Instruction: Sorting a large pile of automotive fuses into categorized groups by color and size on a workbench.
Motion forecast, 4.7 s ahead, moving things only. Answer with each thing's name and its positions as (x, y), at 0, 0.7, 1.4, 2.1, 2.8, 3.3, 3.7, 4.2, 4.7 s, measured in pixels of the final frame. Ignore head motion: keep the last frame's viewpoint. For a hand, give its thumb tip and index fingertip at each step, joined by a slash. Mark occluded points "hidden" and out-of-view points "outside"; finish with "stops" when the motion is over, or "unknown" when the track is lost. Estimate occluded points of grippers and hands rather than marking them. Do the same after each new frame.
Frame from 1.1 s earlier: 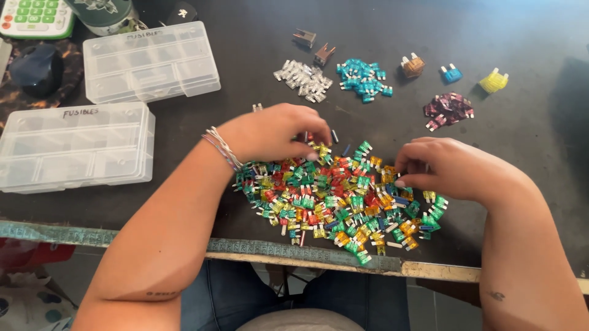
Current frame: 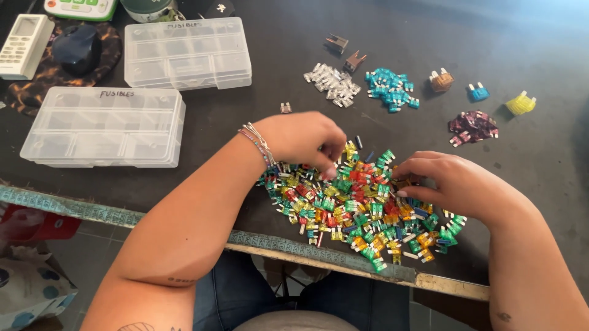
left hand: (332, 175)/(328, 161) (316, 182)/(327, 162) (332, 176)/(334, 178) (335, 191)/(339, 186) (301, 145)/(304, 127) (291, 141)/(299, 124) (307, 139)/(307, 132) (287, 113)/(286, 88) (331, 147)/(338, 135)
right hand: (401, 194)/(395, 182) (401, 193)/(394, 181) (401, 194)/(395, 182) (400, 195)/(394, 182) (400, 183)/(393, 157) (389, 191)/(372, 171) (409, 180)/(396, 158) (440, 184)/(443, 177) (421, 190)/(420, 188)

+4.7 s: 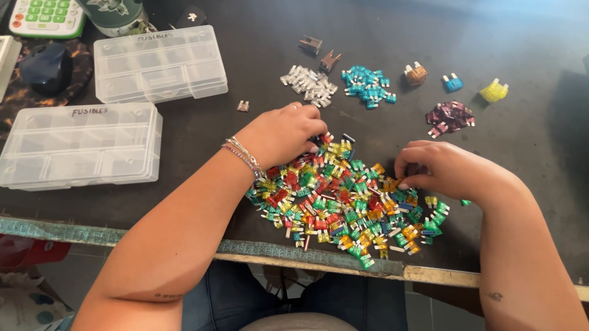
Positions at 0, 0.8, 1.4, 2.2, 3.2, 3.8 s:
small orange blade fuse: (378, 169) (378, 169) (378, 169) (379, 168) (393, 143) (393, 143)
left hand: (313, 149)/(319, 136) (314, 156)/(315, 140) (314, 156)/(315, 140) (314, 155)/(316, 139) (315, 153)/(321, 141) (319, 151)/(318, 148)
right hand: (404, 184)/(403, 182) (399, 153)/(399, 144) (383, 172)/(381, 154) (382, 173)/(378, 168) (396, 196)/(385, 182) (394, 190)/(383, 179)

